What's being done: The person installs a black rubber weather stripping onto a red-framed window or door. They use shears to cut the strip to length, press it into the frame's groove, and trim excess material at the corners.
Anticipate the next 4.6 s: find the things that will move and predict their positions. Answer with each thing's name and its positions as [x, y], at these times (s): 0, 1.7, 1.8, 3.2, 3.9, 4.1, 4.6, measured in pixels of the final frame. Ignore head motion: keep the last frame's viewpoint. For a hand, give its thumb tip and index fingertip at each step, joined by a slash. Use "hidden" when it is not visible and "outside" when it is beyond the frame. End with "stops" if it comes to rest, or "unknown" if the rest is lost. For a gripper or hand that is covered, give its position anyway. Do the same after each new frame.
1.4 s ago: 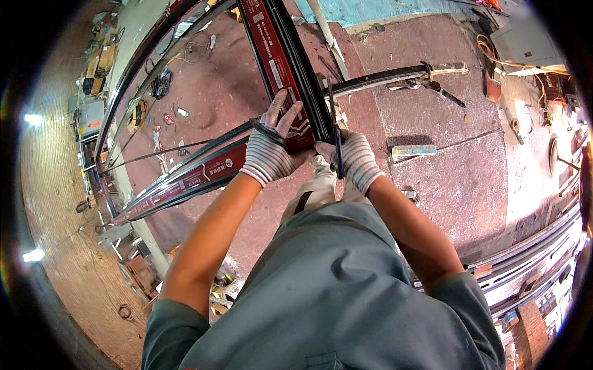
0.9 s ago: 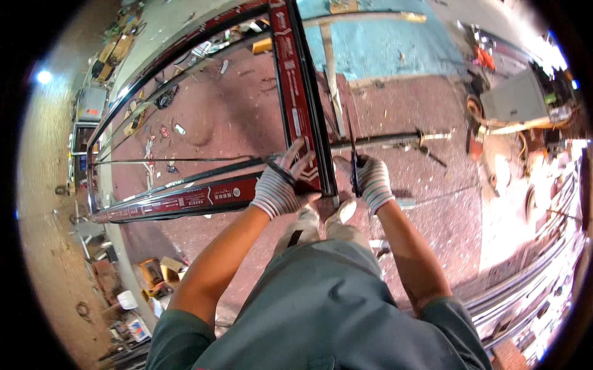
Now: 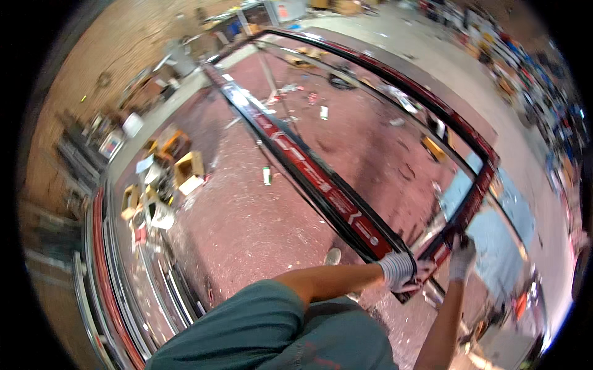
black rubber weather strip: [408, 259] [264, 150] [263, 149] [233, 118] [240, 91] stops
left hand: [414, 285]/[422, 274] [250, 138]/[250, 134] [254, 137]/[254, 132] [232, 102]/[236, 109] [217, 93]/[220, 82] [221, 96]/[230, 82] [221, 96]/[232, 84]
right hand: [453, 236]/[456, 238] [470, 212]/[466, 215] [460, 203]/[457, 205] [235, 112]/[241, 119] [229, 107]/[235, 109] [227, 106]/[229, 104] [224, 104]/[224, 100]

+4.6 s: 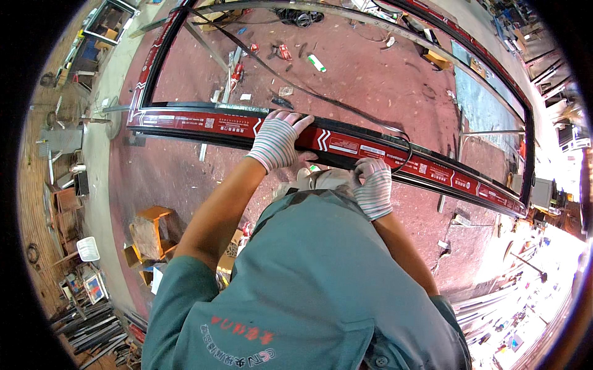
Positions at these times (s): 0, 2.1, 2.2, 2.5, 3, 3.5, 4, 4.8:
black rubber weather strip: [408, 153] [394, 131] [394, 131] [394, 130] [391, 132] [390, 133] [386, 142] [387, 139]
left hand: [312, 156]/[310, 116] [335, 156]/[331, 122] [335, 155]/[332, 121] [324, 154]/[325, 120] [320, 152]/[325, 122] [312, 149]/[314, 118] [251, 139]/[246, 104] [254, 139]/[248, 104]
right hand: [353, 172]/[359, 168] [346, 159]/[356, 129] [346, 159]/[356, 129] [344, 158]/[357, 128] [339, 156]/[349, 127] [340, 156]/[351, 126] [318, 152]/[327, 120] [326, 142]/[333, 120]

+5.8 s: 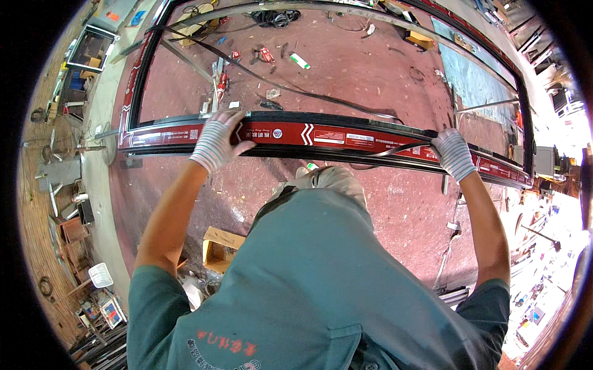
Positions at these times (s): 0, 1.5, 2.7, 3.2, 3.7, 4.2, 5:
black rubber weather strip: [406, 147] [416, 177] [420, 181] [433, 179] [422, 170] [430, 166] [425, 159]
left hand: [249, 144]/[243, 111] [397, 161]/[402, 164] [410, 173]/[412, 167] [415, 163]/[416, 157] [416, 159]/[411, 146] [419, 155]/[411, 141] [424, 148]/[422, 150]
right hand: [432, 148]/[437, 145] [424, 186]/[417, 171] [493, 201]/[489, 194] [387, 154]/[385, 122] [366, 149]/[369, 111] [365, 147]/[364, 112] [342, 140]/[339, 106]

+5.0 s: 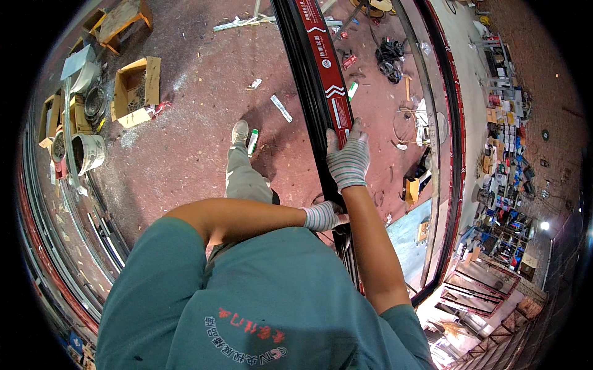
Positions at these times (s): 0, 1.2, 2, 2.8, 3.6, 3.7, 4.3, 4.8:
black rubber weather strip: [339, 227] [335, 224] [334, 227] [337, 227] [342, 247] stops
left hand: [351, 219]/[343, 220] [341, 223]/[341, 218] [339, 217]/[339, 221] [346, 216]/[340, 218] [338, 205]/[334, 211] [336, 204]/[331, 210] [343, 230]/[370, 212] [338, 224]/[367, 204]
right hand: [330, 133]/[361, 119] [333, 159]/[365, 147] [339, 173]/[369, 161] [355, 226]/[365, 213] [345, 268]/[350, 265] [346, 269]/[349, 265] [346, 258]/[345, 261] [342, 256]/[340, 262]

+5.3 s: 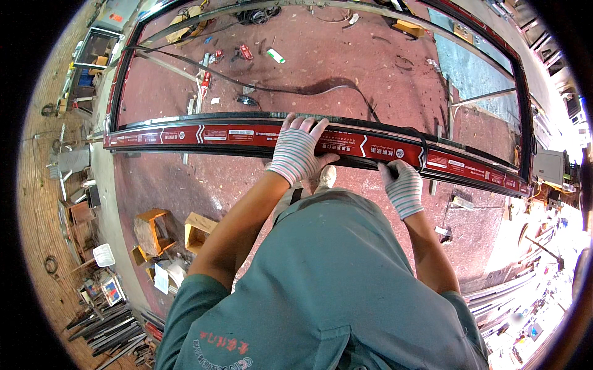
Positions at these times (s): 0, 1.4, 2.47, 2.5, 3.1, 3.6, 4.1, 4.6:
left hand: [334, 157]/[324, 119] [295, 152]/[285, 115] [311, 152]/[299, 116] [308, 153]/[297, 116] [285, 151]/[272, 115] [289, 153]/[277, 115] [268, 149]/[257, 116] [268, 148]/[258, 118]

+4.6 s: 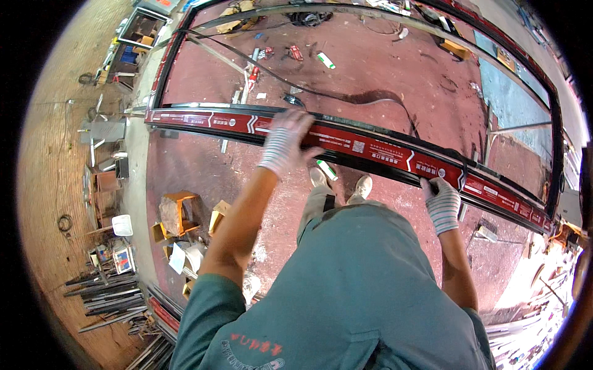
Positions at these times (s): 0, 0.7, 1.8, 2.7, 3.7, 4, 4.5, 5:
black rubber weather strip: [408, 179] [450, 194] [475, 210] [473, 201] stops
left hand: [319, 149]/[313, 118] [383, 165]/[377, 129] [406, 174]/[411, 139] [440, 183]/[440, 153] [419, 177]/[413, 141] [420, 176]/[413, 140] [429, 180]/[423, 142] [417, 176]/[411, 139]
right hand: [424, 182]/[431, 186] [476, 202]/[478, 199] [486, 224]/[488, 214] [481, 199]/[486, 203] stops

